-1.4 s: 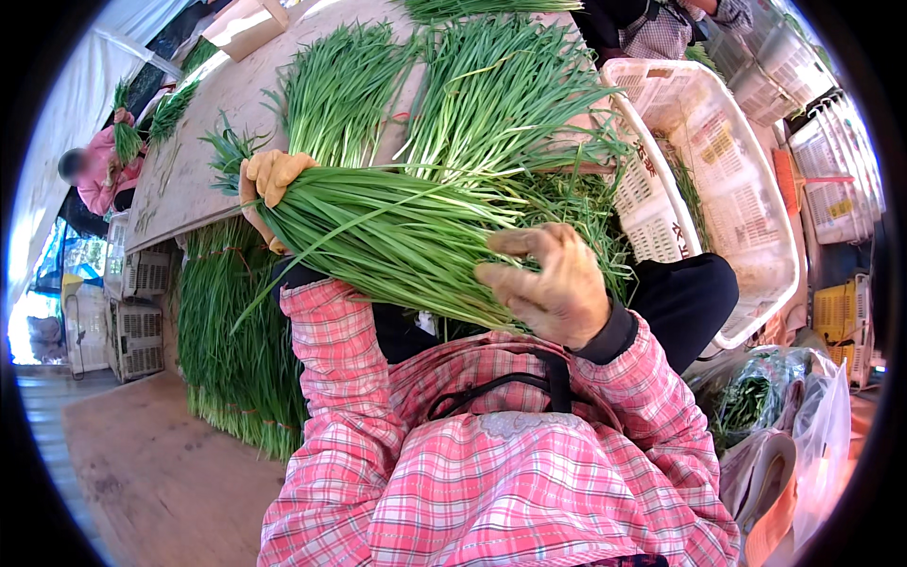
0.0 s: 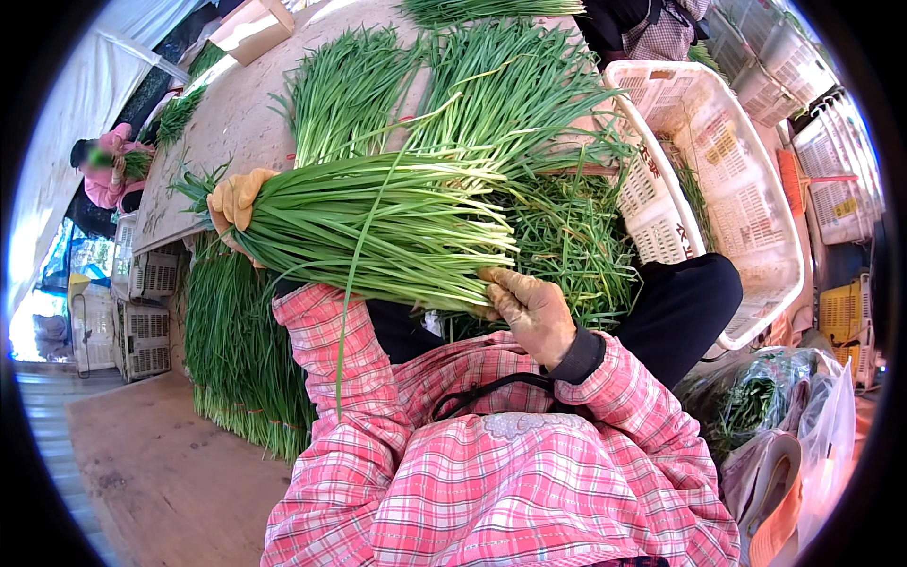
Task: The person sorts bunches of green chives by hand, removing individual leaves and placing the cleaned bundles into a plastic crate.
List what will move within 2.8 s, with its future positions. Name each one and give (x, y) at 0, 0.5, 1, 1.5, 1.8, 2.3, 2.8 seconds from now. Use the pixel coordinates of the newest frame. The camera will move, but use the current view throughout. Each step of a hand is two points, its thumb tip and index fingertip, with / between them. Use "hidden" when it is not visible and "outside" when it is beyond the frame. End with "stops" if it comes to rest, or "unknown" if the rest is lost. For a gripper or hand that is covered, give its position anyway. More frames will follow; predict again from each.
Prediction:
left hand: (216, 210)/(235, 225) (230, 194)/(246, 216) (233, 195)/(248, 215) (239, 236)/(237, 227) (233, 253)/(217, 223) (257, 227)/(246, 209) (261, 230)/(256, 199)
right hand: (489, 294)/(480, 275) (456, 291)/(456, 290) (461, 287)/(457, 285) (557, 318)/(552, 312) (567, 281)/(571, 270) (487, 263)/(491, 255) (511, 261)/(507, 250)

